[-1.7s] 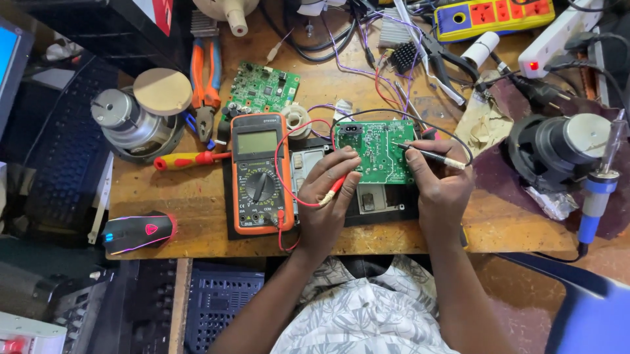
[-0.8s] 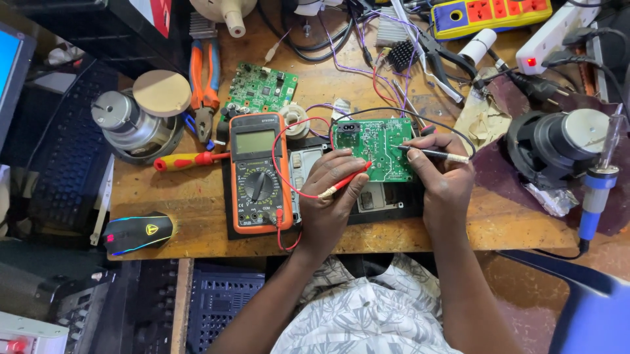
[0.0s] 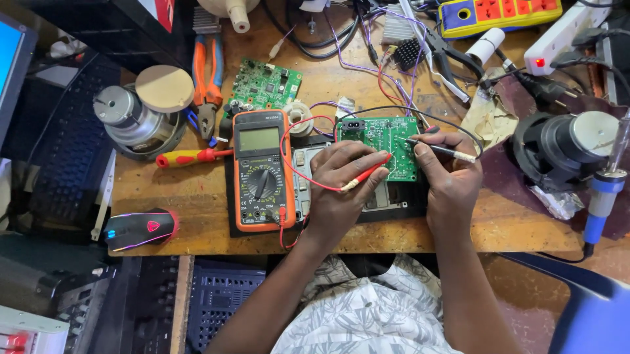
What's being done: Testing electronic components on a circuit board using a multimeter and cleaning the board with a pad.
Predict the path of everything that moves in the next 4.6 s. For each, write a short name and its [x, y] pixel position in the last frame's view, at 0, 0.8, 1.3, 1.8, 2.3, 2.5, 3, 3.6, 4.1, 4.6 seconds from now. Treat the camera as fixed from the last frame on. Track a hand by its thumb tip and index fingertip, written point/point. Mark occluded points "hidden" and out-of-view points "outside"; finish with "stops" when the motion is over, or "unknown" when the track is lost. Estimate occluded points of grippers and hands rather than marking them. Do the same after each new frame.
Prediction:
red multimeter probe: [366, 174] [369, 173] [364, 177] [359, 183] [356, 184] [360, 194] [406, 141] stops
black multimeter probe: [443, 150] [435, 156] [431, 159] [424, 169] [428, 168] [397, 200] [422, 160] stops
green circuit board with black power socket: [379, 148] [381, 148] [375, 152] [373, 154] [372, 156] stops
left hand: [389, 171]/[386, 155] [385, 171]/[388, 154] [380, 169]/[382, 157] [376, 179]/[377, 164] [373, 179]/[375, 169] [377, 192]/[368, 192] [267, 189]/[258, 192] [253, 185]/[253, 191] [255, 184]/[255, 193] [258, 185]/[254, 187]
right hand: [418, 142]/[428, 140] [412, 149]/[425, 147] [411, 153]/[423, 152] [401, 167]/[410, 164] [409, 158]/[406, 154] [385, 197]/[369, 170] [400, 164]/[402, 153] stops

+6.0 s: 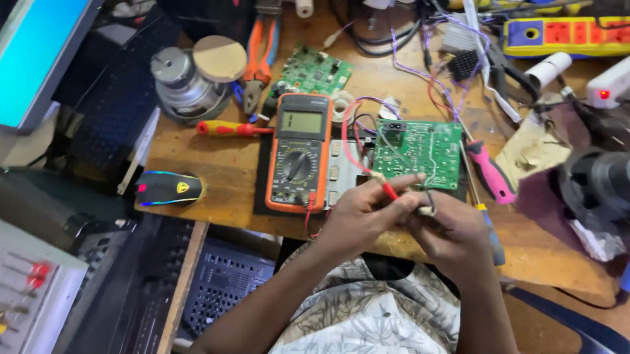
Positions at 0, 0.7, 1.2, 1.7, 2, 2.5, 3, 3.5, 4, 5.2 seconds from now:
red multimeter probe: [389, 191] [418, 211] [428, 194] [414, 215] [385, 186] [379, 190] [371, 191] [371, 170] [364, 171] [356, 169]
black multimeter probe: [425, 208] [458, 210] [463, 200] [445, 213] [452, 209] [438, 204] [436, 211] [480, 163] [441, 166] [451, 164]
left hand: [413, 203]/[418, 177] [355, 201]/[351, 203] [296, 160]/[295, 166] [407, 229]/[408, 210] [396, 204]/[401, 200] [396, 218]/[396, 195] [391, 217]/[389, 200] [387, 161]/[387, 157] [387, 161]/[383, 157] [377, 160]/[379, 157]
right hand: [404, 205]/[401, 200] [437, 198]/[430, 202] [450, 180]/[442, 184] [425, 206]/[415, 200] [428, 218]/[428, 196] [417, 213]/[417, 200] [415, 218]/[417, 207] [464, 159]/[465, 154] [423, 158]/[436, 154] [440, 160]/[445, 158]

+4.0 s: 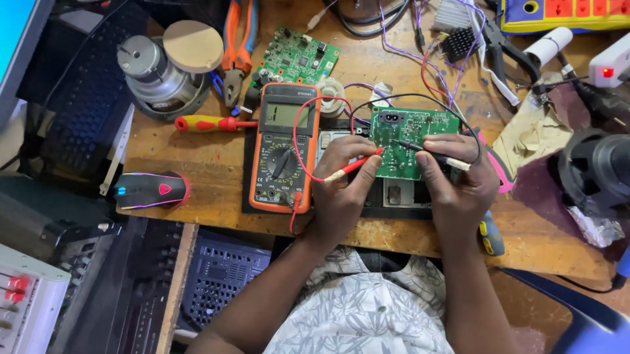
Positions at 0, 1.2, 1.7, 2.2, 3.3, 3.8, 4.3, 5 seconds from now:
red multimeter probe: [354, 165] [346, 164] [348, 159] [349, 161] [337, 259] hidden hidden hidden
black mouse with colored lights: [152, 190] [152, 190] [152, 190] [152, 190] [152, 190] [135, 191] [138, 181] [140, 181]
left hand: [379, 154]/[375, 150] [368, 153]/[370, 150] [369, 149]/[371, 145] [369, 150]/[368, 145] [331, 277]/[330, 264] [169, 249]/[172, 242] [137, 218]/[109, 202] [145, 220]/[117, 200]
right hand: [416, 149]/[430, 144] [436, 150]/[440, 147] [429, 151]/[433, 149] [425, 148]/[431, 145] [350, 210]/[342, 185] [116, 225]/[92, 191] [123, 212]/[89, 199] [126, 210]/[93, 201]

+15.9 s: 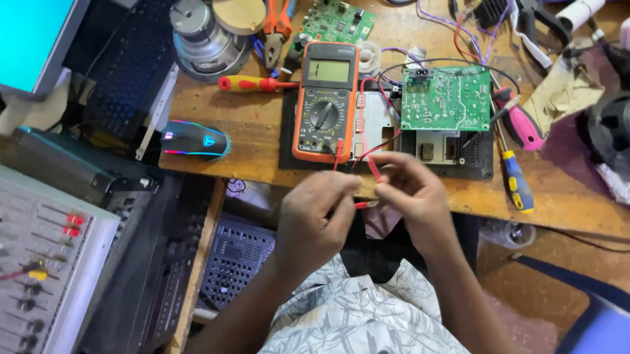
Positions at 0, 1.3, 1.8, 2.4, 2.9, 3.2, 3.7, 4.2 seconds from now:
red multimeter probe: [364, 205] [365, 178] [381, 149] [396, 114] [403, 123] [403, 124] stops
black multimeter probe: [386, 185] [507, 163] [456, 155] [478, 113] stops
left hand: [359, 189]/[371, 179] [386, 184]/[395, 176] [416, 164]/[415, 152] [420, 103]/[422, 91] [433, 118]/[429, 105] [433, 120]/[430, 106] [434, 124]/[429, 111] [433, 125]/[429, 112]
right hand: [374, 189]/[374, 156] [538, 123]/[544, 113] [460, 160]/[464, 146] [464, 112]/[480, 107] [468, 112]/[483, 112] [468, 113]/[482, 113] [471, 115]/[482, 115] [473, 109]/[484, 110]

